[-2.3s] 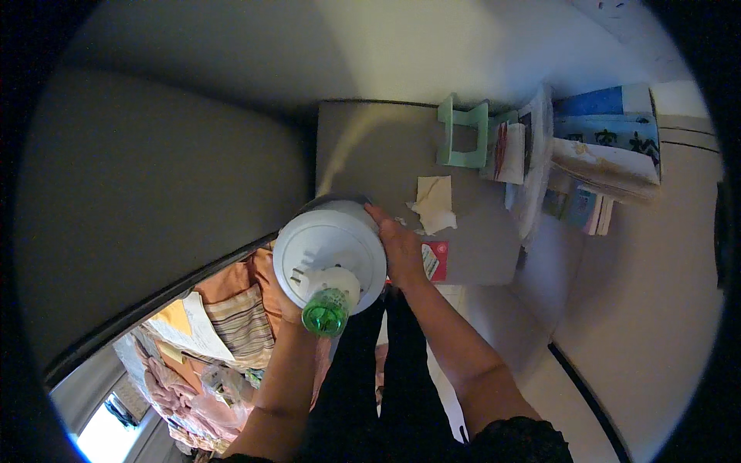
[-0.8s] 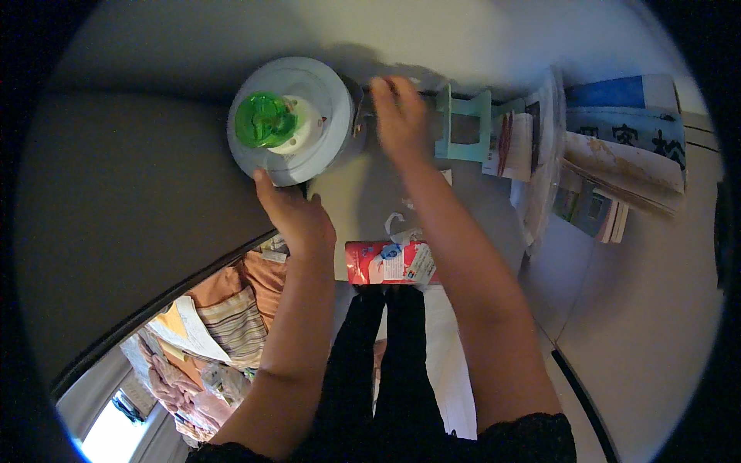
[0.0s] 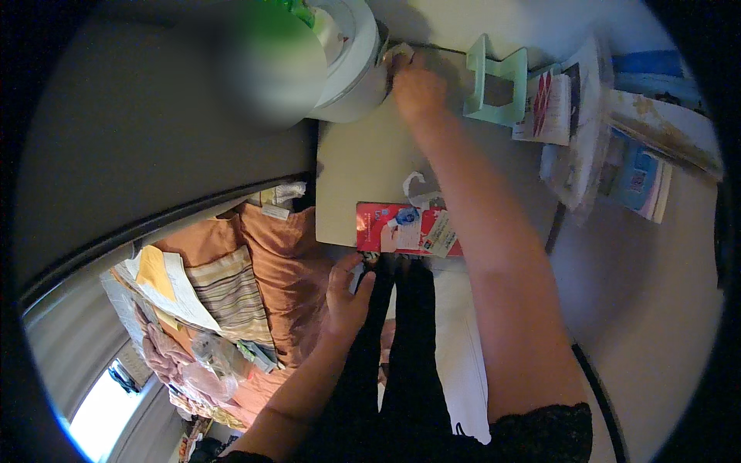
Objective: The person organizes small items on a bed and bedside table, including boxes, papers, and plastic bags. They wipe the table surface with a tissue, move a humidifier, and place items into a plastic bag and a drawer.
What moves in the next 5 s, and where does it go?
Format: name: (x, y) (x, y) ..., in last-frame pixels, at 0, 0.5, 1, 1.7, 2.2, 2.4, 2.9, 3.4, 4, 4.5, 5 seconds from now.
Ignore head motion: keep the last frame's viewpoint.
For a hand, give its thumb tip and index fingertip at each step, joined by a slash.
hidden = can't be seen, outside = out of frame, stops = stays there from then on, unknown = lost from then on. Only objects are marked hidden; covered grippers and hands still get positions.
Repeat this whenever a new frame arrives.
beige tissue: (399, 54) (396, 73) (414, 81) (459, 153) (517, 211) (482, 211) (498, 207) (540, 208) (499, 174) (457, 195) (455, 195)
red leaflet: (406, 229) (406, 229) (406, 229) (406, 229) (406, 229) (410, 228) (401, 228) (404, 224) (399, 224) (392, 223) (387, 193)
small blue bottle: (406, 215) (406, 215) (406, 215) (406, 215) (361, 232) (392, 291) (402, 277) (395, 274) (392, 271) (401, 271) hidden
small printed sachet: (440, 235) (440, 235) (440, 235) (440, 235) (440, 235) (440, 233) (433, 233) (437, 232) (434, 232) (431, 234) (424, 223)
left hand: (370, 278)/(357, 259) (348, 282)/(338, 267) (344, 174)/(302, 153) (398, 239)/(389, 215) (382, 233)/(372, 220) (397, 254)/(395, 264) (394, 240)/(394, 250) (384, 237)/(387, 248) (377, 236)/(380, 246) (385, 240)/(388, 248) (399, 221)/(398, 227)
right hand: (403, 72)/(405, 63) (400, 74)/(394, 55) (413, 94)/(418, 80) (462, 186)/(451, 162) (509, 223)/(517, 201) (487, 229)/(486, 209) (495, 225)/(496, 205) (550, 206)/(556, 200) (500, 195)/(496, 176) (461, 211)/(455, 194) (461, 213)/(456, 195)

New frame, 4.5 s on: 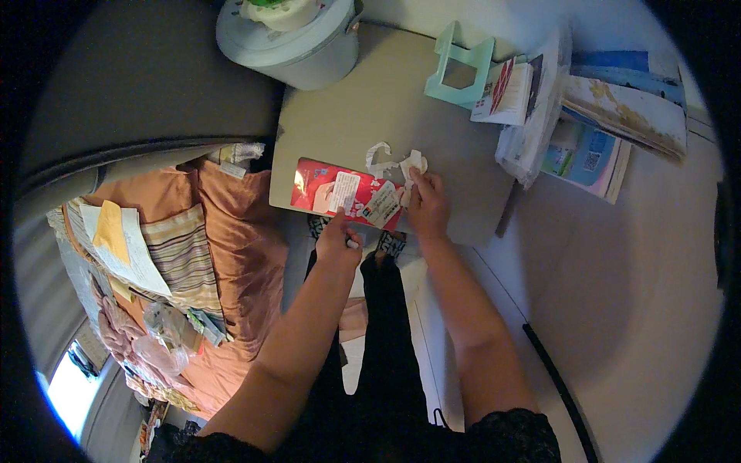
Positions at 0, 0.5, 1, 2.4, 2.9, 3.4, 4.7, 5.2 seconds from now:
beige tissue: (412, 169) (411, 168) (475, 161) (410, 125) (415, 166) (490, 177) (311, 127) (267, 179)
red leaflet: (346, 193) (344, 162) (325, 184) (350, 234) (350, 236) (352, 239) (330, 236) (316, 235)
small printed sachet: (383, 205) (377, 191) (356, 214) (382, 240) (381, 244) (382, 250) (359, 245) (344, 244)
torn white paper scrap: (379, 160) (379, 160) (379, 160) (379, 160) (358, 244) (376, 249) (335, 240) (322, 239)
left hand: (339, 210)/(341, 218) (353, 190)/(352, 197) (338, 216)/(339, 214) (370, 244)/(370, 245) (369, 249)/(369, 252) (370, 255)/(369, 256) (349, 252)/(348, 253) (336, 252)/(335, 254)
right hand: (416, 187)/(411, 170) (415, 190)/(412, 170) (469, 181)/(478, 160) (422, 157)/(405, 136) (422, 194)/(417, 178) (476, 193)/(480, 187) (332, 152)/(322, 139) (286, 180)/(290, 174)

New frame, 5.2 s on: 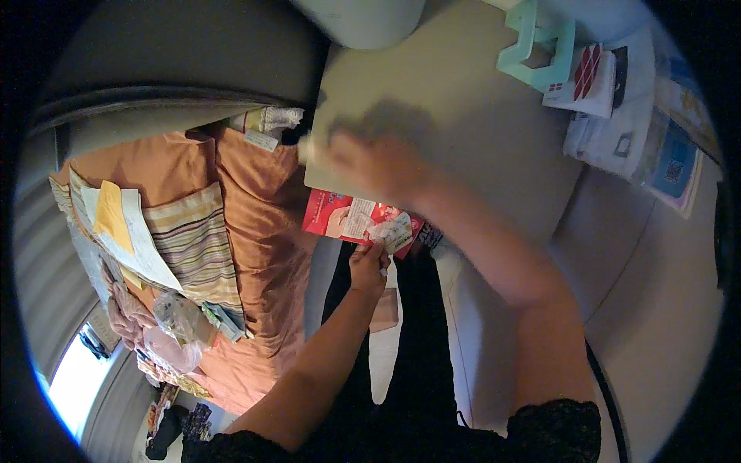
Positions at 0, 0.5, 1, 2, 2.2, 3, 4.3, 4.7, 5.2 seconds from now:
beige tissue: (311, 149) (321, 193) (506, 148) (502, 340) (460, 392) (370, 407) (366, 334) (379, 350) (379, 350)
red leaflet: (361, 220) (348, 225) (383, 227) (402, 249) (405, 267) (406, 330) (387, 294) (381, 301) (376, 311)
small printed sachet: (394, 233) (406, 240) (417, 247) (433, 303) (426, 335) (376, 373) hidden hidden hidden
torn white paper scrap: (390, 230) (405, 238) (419, 245) hidden hidden hidden hidden hidden hidden
left hand: (382, 241)/(380, 243) (384, 243)/(382, 246) (406, 253)/(404, 255) (416, 300)/(414, 300) (414, 329)/(411, 330) (381, 365)/(379, 364) (385, 316)/(386, 308) (383, 323)/(382, 316) (382, 332)/(380, 326)
right hand: (336, 152)/(340, 145) (351, 192)/(344, 178) (496, 186)/(499, 164) (494, 357)/(517, 341) (457, 398)/(483, 389) (359, 388)/(363, 386) (359, 319)/(357, 315) (355, 325)/(356, 322) (362, 333)/(359, 329)

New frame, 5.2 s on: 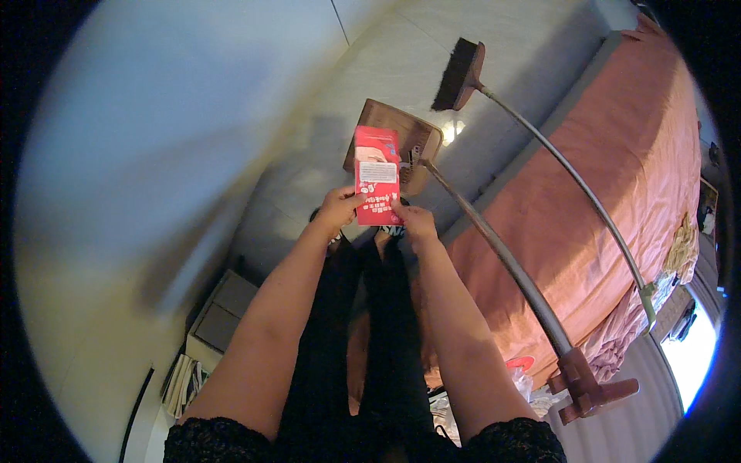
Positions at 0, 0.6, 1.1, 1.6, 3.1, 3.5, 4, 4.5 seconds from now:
red leaflet: (377, 175) (400, 169) (374, 193) (372, 184) (394, 159) stops
left hand: (364, 194)/(366, 194) (368, 202)/(368, 195) (368, 224)/(374, 217) (346, 205)/(348, 203) (358, 349)/(369, 307) (351, 263)/(320, 233) (323, 301)/(310, 266) (503, 430)/(507, 416)
right hand: (397, 201)/(398, 211) (399, 204)/(396, 207) (406, 194)/(413, 191) (402, 199)/(405, 193) (434, 417)/(444, 387) (464, 422)/(460, 416) (479, 436)/(486, 421) (479, 454)/(475, 444)

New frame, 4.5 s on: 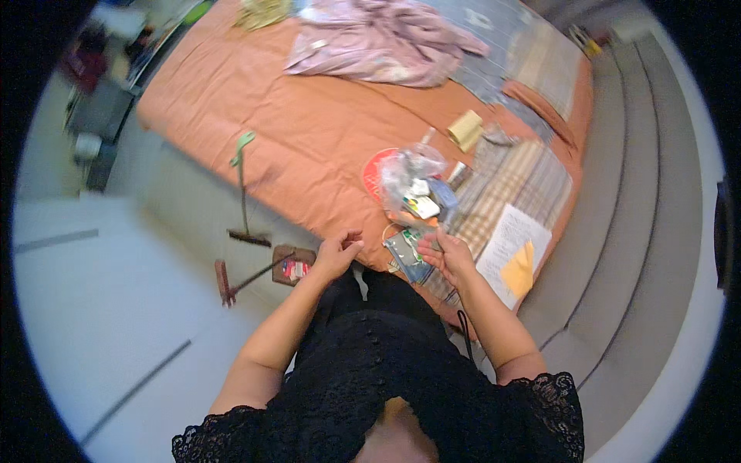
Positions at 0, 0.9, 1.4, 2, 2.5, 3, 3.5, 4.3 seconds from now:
crumpled silver wrapper: hidden hidden hidden hidden (406, 186) (406, 186) (404, 189) (287, 284)
left hand: (359, 244)/(359, 234) (428, 289)/(430, 282) (418, 318)/(418, 311) (412, 301)/(415, 294) (415, 198)/(426, 189) (373, 167)/(373, 153) (360, 180)/(357, 169) (285, 291)/(283, 300)
right hand: (439, 229)/(425, 237) (423, 381)/(420, 380) (435, 380)/(435, 377) (418, 365)/(416, 363) (440, 309)/(430, 310) (420, 225)/(419, 227) (419, 190)/(418, 185) (369, 264)/(369, 262)

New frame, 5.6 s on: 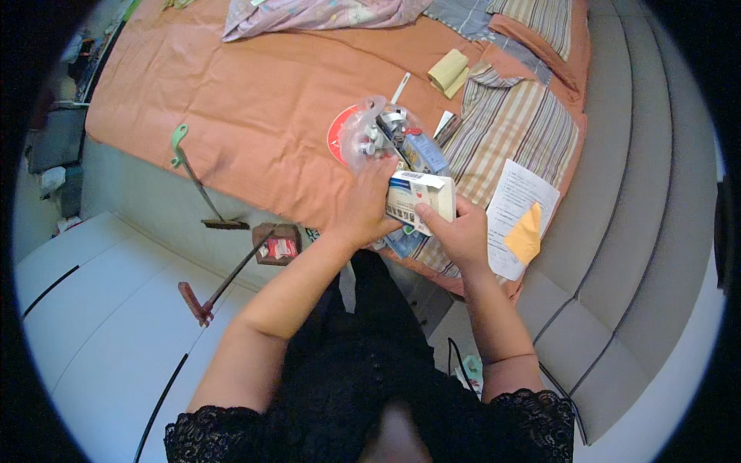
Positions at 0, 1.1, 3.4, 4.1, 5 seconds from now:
clear plastic bag of medicines: (388, 139) (388, 139) (388, 139) (388, 139) (387, 154)
white and blue medicine box: (419, 199) (327, 177) (338, 265) (262, 260) (262, 260)
white and green medicine packet: hidden (406, 244) (294, 300) hidden hidden
left hand: (402, 215)/(396, 160) (303, 242)/(285, 205) (307, 334)/(275, 319) (290, 296)/(275, 294) (374, 173)/(366, 158)
right hand: (422, 208)/(425, 202) (453, 244)/(440, 222) (285, 311)/(280, 300) (303, 321)/(294, 299) (404, 207)/(405, 207)

